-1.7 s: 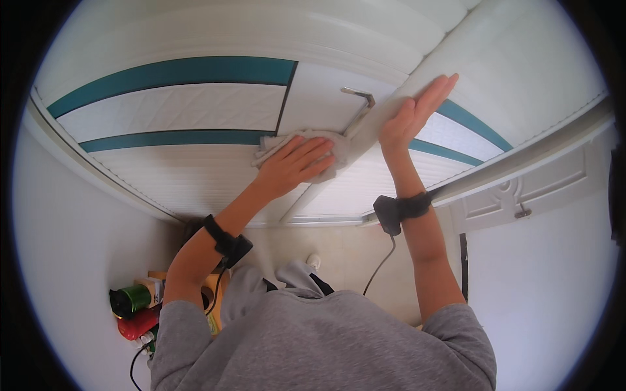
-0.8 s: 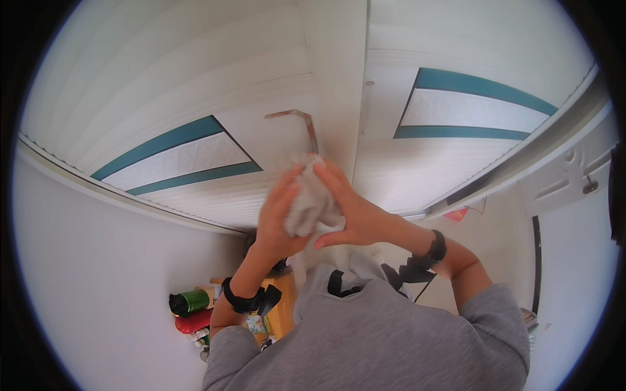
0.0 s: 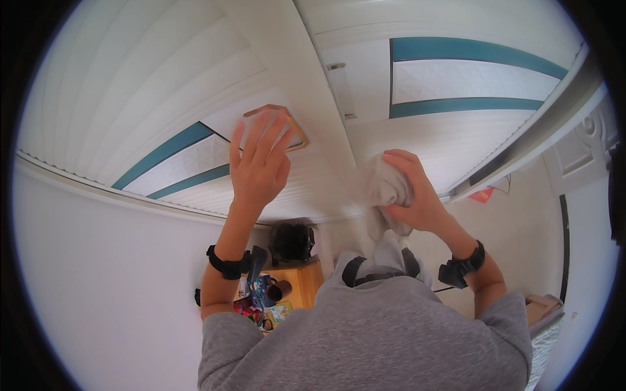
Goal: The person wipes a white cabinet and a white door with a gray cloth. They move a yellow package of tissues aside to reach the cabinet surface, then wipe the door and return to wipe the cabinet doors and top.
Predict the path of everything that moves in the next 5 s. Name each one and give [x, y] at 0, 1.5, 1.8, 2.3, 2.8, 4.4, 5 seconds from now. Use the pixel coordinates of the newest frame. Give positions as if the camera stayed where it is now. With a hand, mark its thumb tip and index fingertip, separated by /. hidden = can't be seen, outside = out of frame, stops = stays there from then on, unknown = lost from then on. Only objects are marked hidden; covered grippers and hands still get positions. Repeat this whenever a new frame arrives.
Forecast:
gray cloth: [389, 191] [302, 167] [304, 169] [316, 179] [227, 211] [326, 192] [212, 203]
left hand: [274, 148]/[285, 132] [252, 165]/[214, 149] [253, 168]/[215, 153] [221, 182]/[192, 172] [245, 215]/[220, 198] [345, 191]/[325, 186] [222, 206]/[203, 204]
right hand: [386, 208]/[386, 159] [309, 152]/[311, 127] [308, 152]/[313, 128] [321, 181]/[317, 160] [238, 217]/[225, 203] [334, 147]/[318, 128] [354, 135]/[338, 116]

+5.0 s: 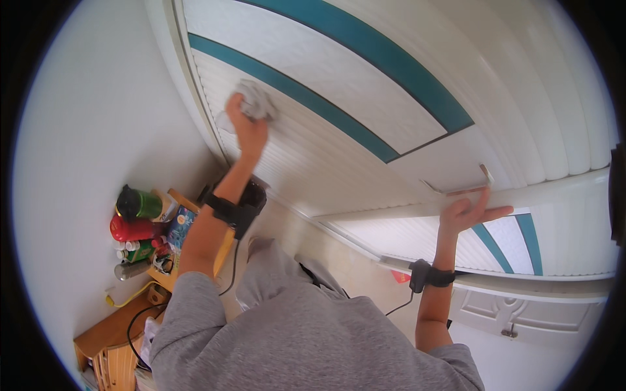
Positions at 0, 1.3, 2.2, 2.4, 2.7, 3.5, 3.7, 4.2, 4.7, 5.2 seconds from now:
gray cloth: [250, 104] [396, 221] [476, 210] [464, 208] [489, 236] [445, 209] [440, 206] [489, 250] [433, 217] [451, 228]
left hand: [256, 116]/[242, 94] [396, 217]/[389, 196] [478, 189]/[498, 181] [485, 207]/[504, 198] [492, 194]/[512, 183] [490, 189]/[510, 178] [490, 189]/[510, 178] [495, 190]/[514, 179] stops
right hand: [473, 199]/[488, 185] [436, 231]/[454, 216] [468, 203]/[478, 194] [455, 206]/[460, 199] [483, 232]/[489, 229] [437, 206]/[454, 198] [433, 204]/[445, 194] [480, 249]/[497, 250] [423, 213]/[445, 211] [445, 229]/[461, 230]

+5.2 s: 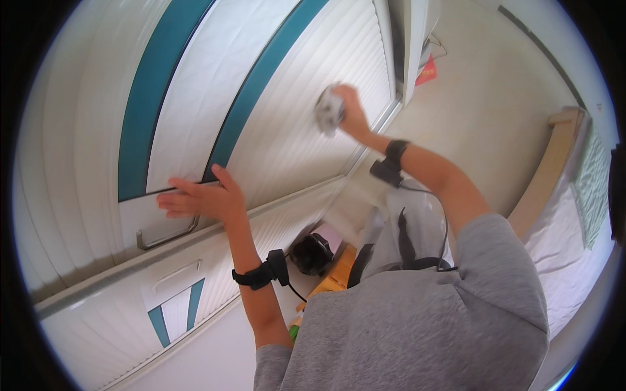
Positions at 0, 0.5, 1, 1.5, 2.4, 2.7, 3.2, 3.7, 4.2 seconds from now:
gray cloth: [331, 109] [353, 80] [295, 169] [360, 50] [125, 242] hidden [102, 247] hidden [169, 169]
left hand: [213, 164]/[169, 180] [213, 165]/[167, 185] [215, 162]/[170, 181] [207, 172]/[165, 193] [234, 200]/[198, 206] [219, 239]/[181, 245] [172, 276]/[147, 299] [176, 274]/[151, 294] [171, 265]/[145, 290]
right hand: [334, 116]/[333, 93] [350, 81]/[367, 65] [303, 150]/[301, 149] [366, 32]/[369, 33] [150, 243]/[99, 270] unknown

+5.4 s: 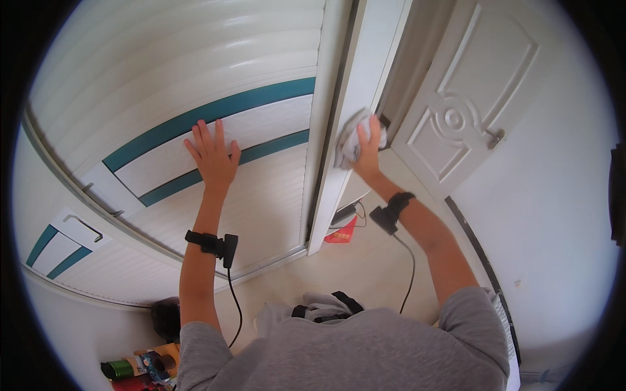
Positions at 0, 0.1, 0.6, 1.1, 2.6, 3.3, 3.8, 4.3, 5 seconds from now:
gray cloth: [357, 140] [356, 154] [368, 79] [375, 102] [365, 113] [349, 153] [331, 178] [327, 196] [341, 184]
left hand: [234, 141]/[219, 120] [235, 140]/[222, 120] [234, 137]/[219, 119] [234, 141]/[221, 123] [347, 73]/[333, 62] [341, 74]/[314, 66] [341, 70]/[320, 63] [340, 75]/[319, 68] [330, 153]/[320, 145]
right hand: [349, 148]/[357, 120] [348, 162]/[352, 136] [349, 94]/[349, 69] [361, 117]/[345, 104] [347, 129]/[369, 99] [334, 161]/[355, 136] [321, 183]/[342, 162] [327, 190]/[345, 179] [339, 194]/[341, 169]

